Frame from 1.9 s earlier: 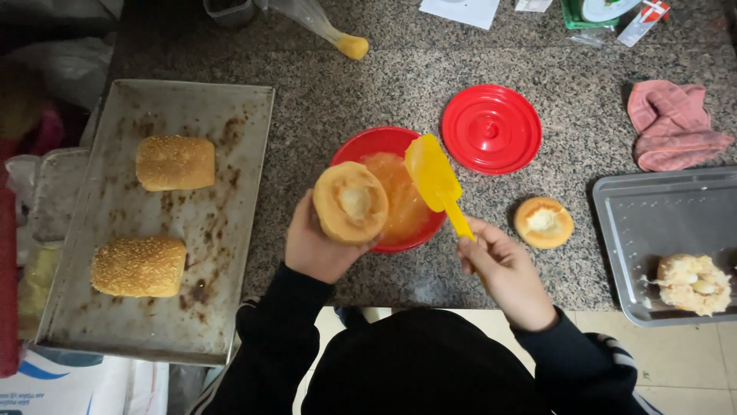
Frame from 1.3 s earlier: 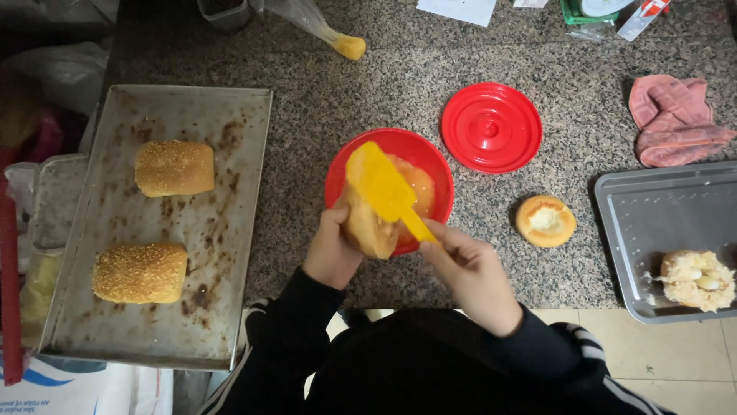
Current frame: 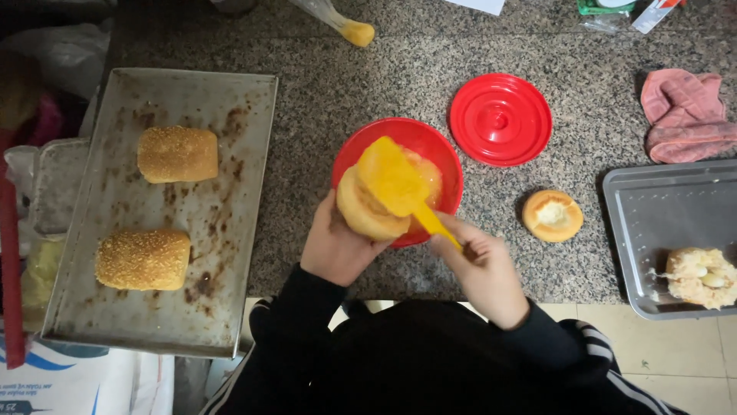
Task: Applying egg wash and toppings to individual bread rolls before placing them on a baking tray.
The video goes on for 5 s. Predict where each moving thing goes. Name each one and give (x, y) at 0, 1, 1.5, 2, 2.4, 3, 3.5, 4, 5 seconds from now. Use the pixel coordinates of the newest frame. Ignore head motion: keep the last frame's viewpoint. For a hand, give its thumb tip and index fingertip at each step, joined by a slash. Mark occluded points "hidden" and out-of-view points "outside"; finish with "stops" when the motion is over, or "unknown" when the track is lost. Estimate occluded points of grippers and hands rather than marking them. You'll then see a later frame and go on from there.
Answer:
round hollowed bread roll: (366, 207) (357, 197) (355, 200) (362, 200) (378, 201) (357, 179) (381, 209) (359, 178) (372, 186)
yellow plastic spatula: (407, 194) (426, 190) (430, 185) (430, 180) (426, 193) (432, 216) (422, 182) (441, 189) (431, 183)
left hand: (335, 185)/(373, 175) (321, 195)/(350, 176) (323, 183)/(361, 177) (327, 175)/(372, 176) (367, 191)/(370, 170) (336, 169)/(363, 167) (367, 200)/(365, 178) (331, 178)/(356, 157) (333, 185)/(375, 169)
right hand: (430, 234)/(427, 207) (449, 239)/(443, 222) (452, 229)/(446, 214) (454, 221)/(448, 206) (449, 221)/(433, 204) (469, 249)/(455, 219) (467, 224)/(451, 197) (475, 236)/(462, 210) (460, 235)/(452, 207)

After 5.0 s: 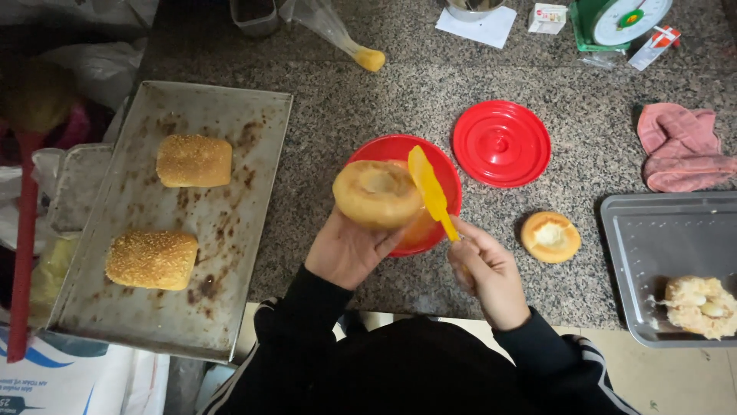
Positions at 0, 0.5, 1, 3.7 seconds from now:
round hollowed bread roll: (377, 194) (364, 182) (329, 196) hidden
yellow plastic spatula: (433, 194) (394, 227) (422, 220) (454, 133)
left hand: (341, 191)/(380, 178) (339, 191)/(361, 164) (297, 206)/(333, 181) unknown
right hand: (458, 245)/(452, 218) (432, 273)/(417, 245) (449, 249)/(440, 225) unknown

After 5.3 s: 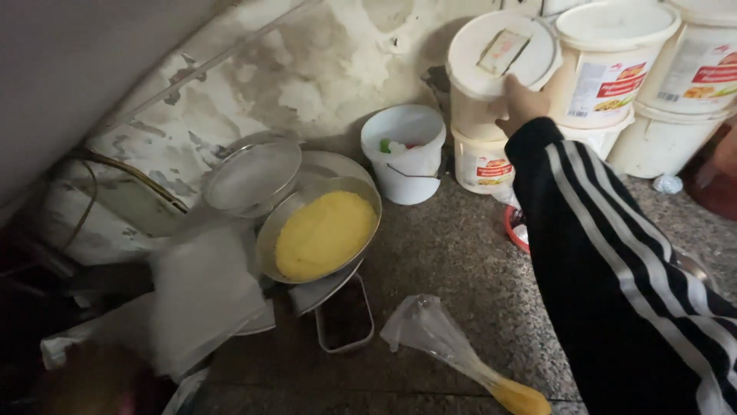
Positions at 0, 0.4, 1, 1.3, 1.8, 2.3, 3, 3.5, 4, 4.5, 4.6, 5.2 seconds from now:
cream plastic topping tub: (495, 90) (489, 139) hidden hidden hidden hidden hidden hidden hidden hidden hidden hidden
white labeled tub lid: (503, 53) (468, 124) hidden hidden hidden hidden hidden hidden hidden hidden outside hidden
right hand: (511, 74)/(522, 88) (476, 140)/(493, 153) unknown

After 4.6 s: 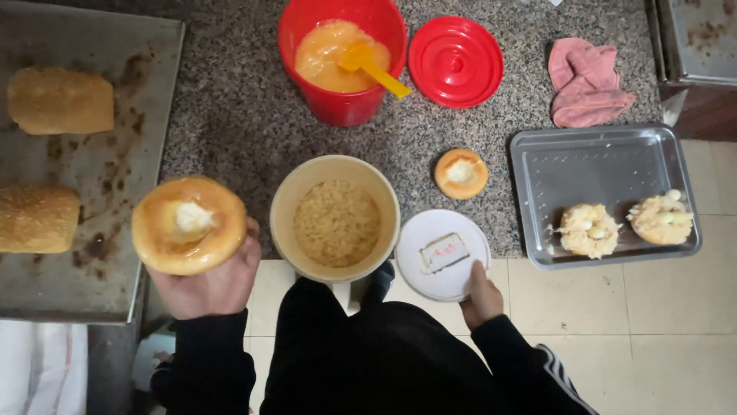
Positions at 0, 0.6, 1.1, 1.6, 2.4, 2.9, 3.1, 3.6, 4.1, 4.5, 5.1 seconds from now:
round hollowed bread roll: (189, 225) (171, 183) (85, 186) (115, 208) (331, 213) (323, 206) (295, 196) (232, 205) (223, 206) (206, 226) (259, 213)
cream plastic topping tub: (335, 218) (338, 215) (353, 233) (346, 232) (323, 197) stops
white labeled tub lid: (443, 254) (424, 229) stops
left hand: (149, 240)/(210, 194) (136, 194)/(178, 168) (36, 191)/(99, 170) (71, 210)/(125, 186) (328, 219)/(339, 200) (318, 217)/(330, 177) (253, 187)/(282, 163) (202, 205)/(251, 170) (181, 215)/(224, 181) (179, 236)/(216, 206) (199, 223)/(243, 196)
right hand: (477, 261)/(470, 267) (376, 236)/(394, 224) (375, 269)/(391, 241) (374, 266)/(390, 234) (404, 289)/(396, 281) (417, 292)/(408, 284) (407, 283)/(397, 276) (393, 250)/(388, 241) (337, 211)/(334, 204) (323, 214)/(327, 203) (277, 188)/(271, 182)

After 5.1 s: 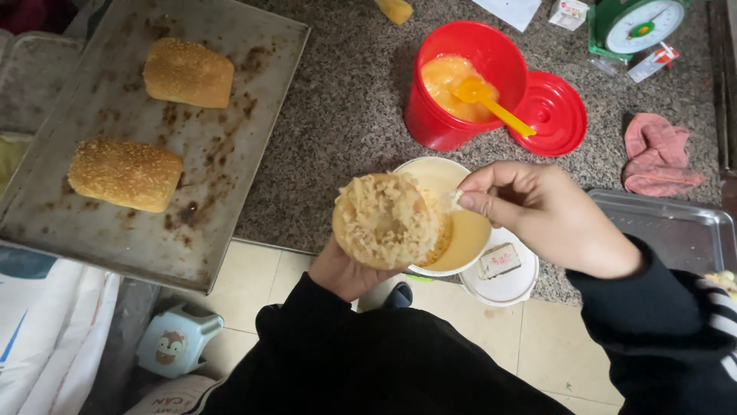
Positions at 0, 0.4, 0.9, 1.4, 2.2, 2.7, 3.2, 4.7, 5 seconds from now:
round hollowed bread roll: (383, 220) (400, 234) (389, 235) (329, 218) hidden hidden hidden hidden hidden
left hand: (329, 218)/(367, 202) (333, 219)/(368, 206) (326, 224)/(357, 213) (305, 246)/(340, 235) unknown
right hand: (466, 205)/(454, 197) (450, 217)/(456, 201) (470, 188)/(481, 155) (397, 233)/(401, 219) (459, 208)/(448, 201) (439, 236)/(446, 235) (447, 235)/(443, 232) (453, 204)/(445, 192) (426, 217)/(427, 212)

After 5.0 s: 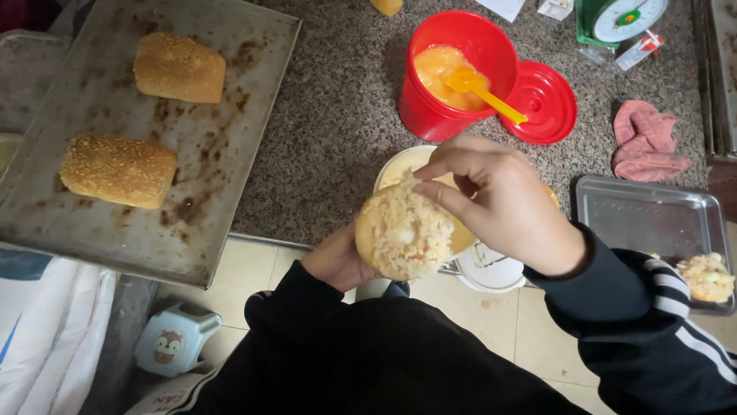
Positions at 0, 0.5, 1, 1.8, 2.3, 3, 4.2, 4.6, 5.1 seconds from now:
round hollowed bread roll: hidden (407, 236) (419, 217) (436, 197) (439, 236) (432, 220) (350, 182) (361, 182) (392, 180)
right hand: (418, 188)/(419, 184) (420, 171)/(418, 165) (419, 208)/(418, 196) (491, 172)/(481, 153) (439, 179)/(438, 191) (425, 220)/(422, 210) (379, 206)/(394, 201) (424, 199)/(427, 198) (444, 207)/(440, 203)

